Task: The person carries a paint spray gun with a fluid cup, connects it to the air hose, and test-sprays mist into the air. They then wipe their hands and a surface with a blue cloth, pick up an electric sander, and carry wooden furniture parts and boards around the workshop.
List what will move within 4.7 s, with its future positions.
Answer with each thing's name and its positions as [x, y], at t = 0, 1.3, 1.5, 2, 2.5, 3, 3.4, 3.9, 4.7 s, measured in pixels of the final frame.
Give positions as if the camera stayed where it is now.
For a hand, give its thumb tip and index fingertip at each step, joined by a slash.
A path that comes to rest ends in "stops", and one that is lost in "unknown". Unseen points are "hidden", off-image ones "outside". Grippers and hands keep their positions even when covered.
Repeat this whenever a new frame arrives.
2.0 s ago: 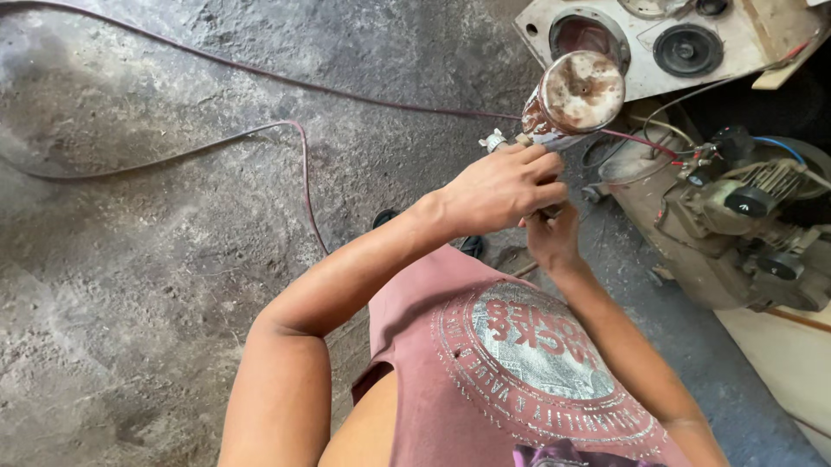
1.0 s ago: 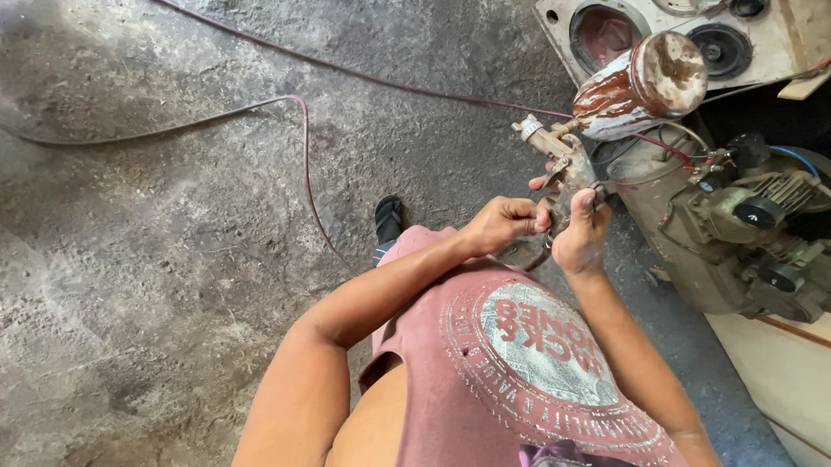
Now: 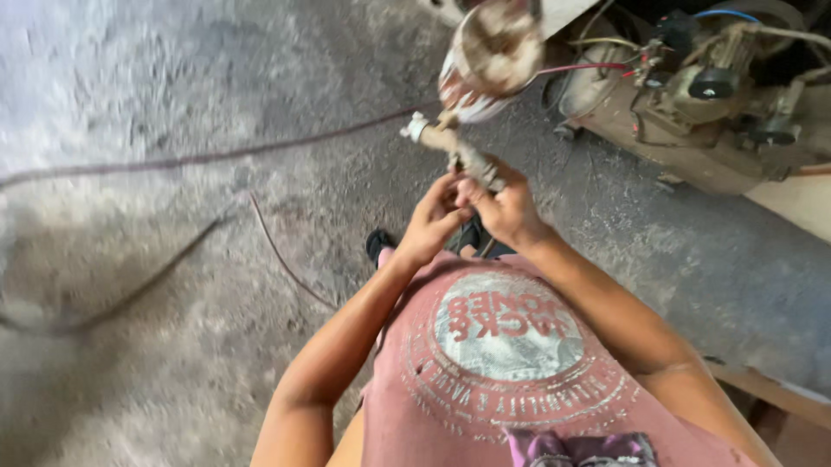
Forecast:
paint spray gun with metal cup: [470, 96] [513, 13] [506, 4] outside outside outside outside outside outside
long red air hose: [247, 197] outside [467, 3] outside outside outside outside outside outside
left hand: [470, 208]/[462, 180] [539, 32]/[536, 36] [534, 21]/[532, 27] [511, 7]/[517, 12] outside outside outside outside outside
right hand: [464, 181]/[458, 163] [625, 83]/[622, 72] [645, 49]/[642, 22] [600, 49]/[613, 16] [530, 14]/outside outside outside outside outside

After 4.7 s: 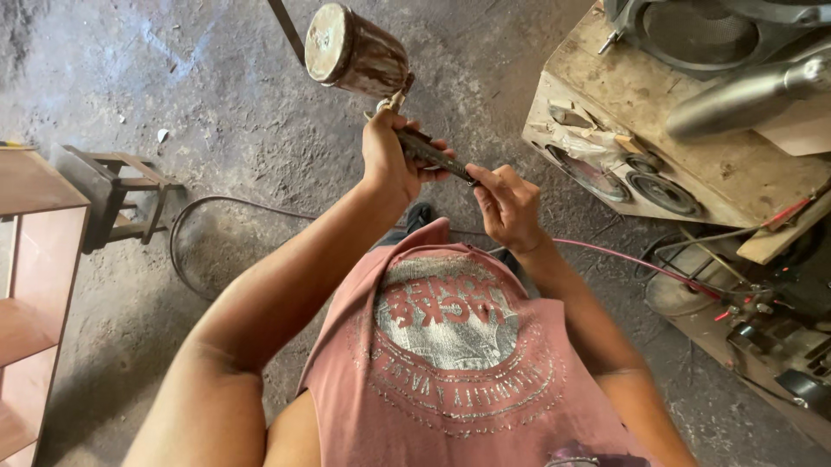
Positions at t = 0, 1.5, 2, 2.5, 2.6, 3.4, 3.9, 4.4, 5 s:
paint spray gun with metal cup: [382, 83] [494, 163] [513, 159] stops
long red air hose: [173, 241] [293, 108] [382, 174] [256, 138] [225, 148] [165, 315] [296, 377] [181, 317] [210, 248]
small metal hose fitting: hidden hidden [537, 237] [505, 212] [489, 213] [544, 275] [553, 313] [558, 256] hidden
left hand: [402, 119]/[417, 127] [495, 165]/[488, 164] [515, 159]/[498, 160] [495, 209]/[510, 201] [485, 217]/[493, 213] [540, 270]/[537, 258] [550, 314]/[550, 306] [553, 272]/[560, 257] [478, 266]/[481, 247]
right hand: [471, 186]/[471, 165] [619, 75]/[633, 80] [535, 246]/[542, 242] [507, 226]/[515, 220] [500, 234]/[506, 229] [564, 316]/[587, 304] [552, 331]/[577, 320] [526, 290]/[572, 266] [586, 304]/[597, 298]

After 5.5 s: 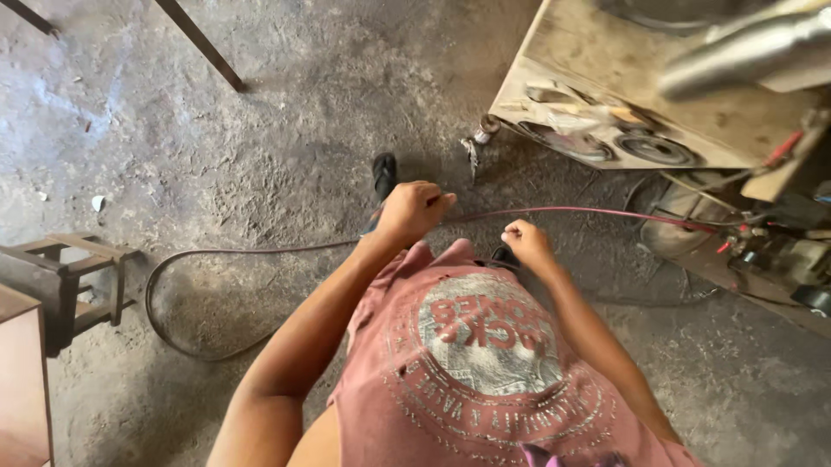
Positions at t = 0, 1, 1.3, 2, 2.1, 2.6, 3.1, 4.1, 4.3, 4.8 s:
paint spray gun with metal cup: [479, 139] [471, 132] [417, 71] outside outside outside outside outside outside outside
left hand: [451, 198]/[432, 202] [417, 172]/[415, 161] [413, 102]/[401, 99] outside outside outside outside outside outside outside
right hand: [489, 224]/[496, 217] [447, 129]/[455, 130] [387, 79]/[398, 82] outside outside outside outside outside outside outside

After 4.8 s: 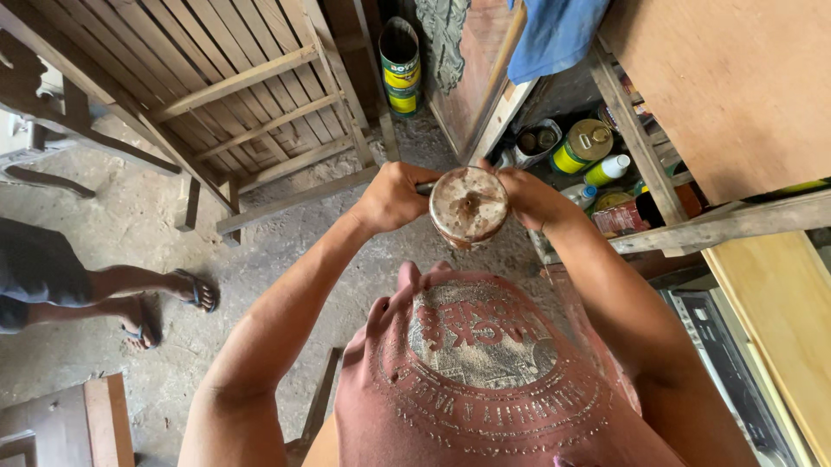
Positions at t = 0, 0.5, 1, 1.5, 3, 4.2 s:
paint spray gun with metal cup: [462, 208] [486, 200] [489, 205] [476, 194] [446, 204] [484, 204]
left hand: [446, 203]/[451, 176] [456, 198]/[461, 178] [455, 208]/[464, 186] [455, 195]/[463, 183] [433, 216]/[436, 199] [472, 203]/[470, 195]
right hand: [478, 182]/[464, 191] [493, 193]/[484, 184] [501, 192]/[504, 176] [469, 195]/[483, 165] [449, 201]/[458, 182] [655, 144]/[686, 137]

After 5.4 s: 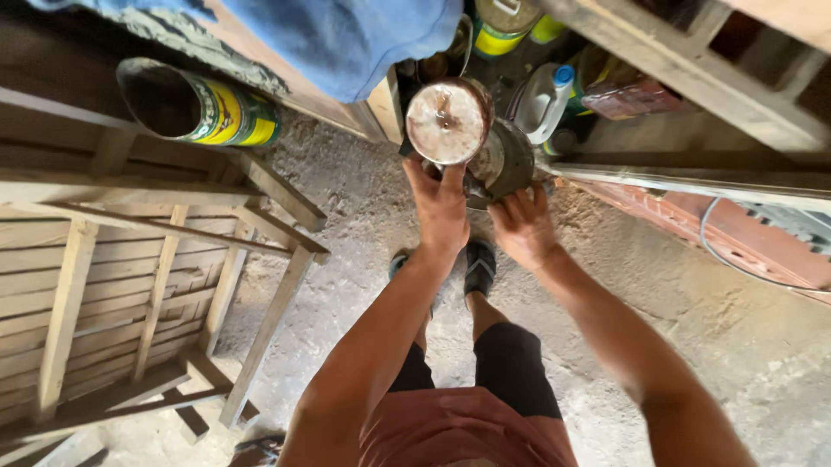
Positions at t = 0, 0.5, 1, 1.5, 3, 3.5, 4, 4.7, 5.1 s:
paint spray gun with metal cup: [445, 127] [457, 177] [472, 204] [463, 203] hidden hidden hidden hidden hidden
dark open metal can: [501, 163] [488, 182] [458, 186] [458, 186] hidden hidden hidden hidden hidden
left hand: [459, 153]/[436, 145] [461, 163]/[441, 156] [472, 189]/[446, 185] [475, 192]/[450, 181] unknown
right hand: [497, 213]/[495, 207] [464, 205]/[463, 190] [478, 204]/[489, 183] [454, 200]/[444, 160] [516, 219]/[534, 202] [533, 181]/[559, 152] [554, 156]/[607, 131] [458, 267]/[470, 252] [451, 265]/[475, 244]

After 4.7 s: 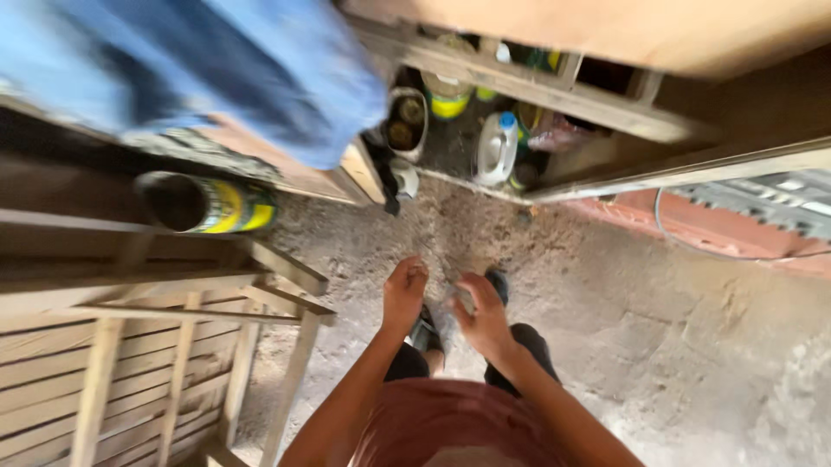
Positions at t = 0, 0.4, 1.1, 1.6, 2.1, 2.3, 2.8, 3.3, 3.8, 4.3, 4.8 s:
blue cloth: [221, 71] [221, 71] outside [369, 186] [398, 229] [384, 213] [372, 207] [424, 188] [433, 304] [479, 311] [476, 276]
left hand: [423, 272]/[422, 261] [352, 285]/[348, 264] [112, 291]/[151, 250] [332, 109]/[369, 108] [131, 394]/[114, 363] [93, 317]/[35, 278] [229, 219]/[248, 147] [292, 264]/[302, 219] [421, 287]/[443, 262] [512, 410]/[491, 386] [482, 199]/[468, 181]
right hand: [452, 298]/[460, 282] [424, 271]/[437, 251] unknown

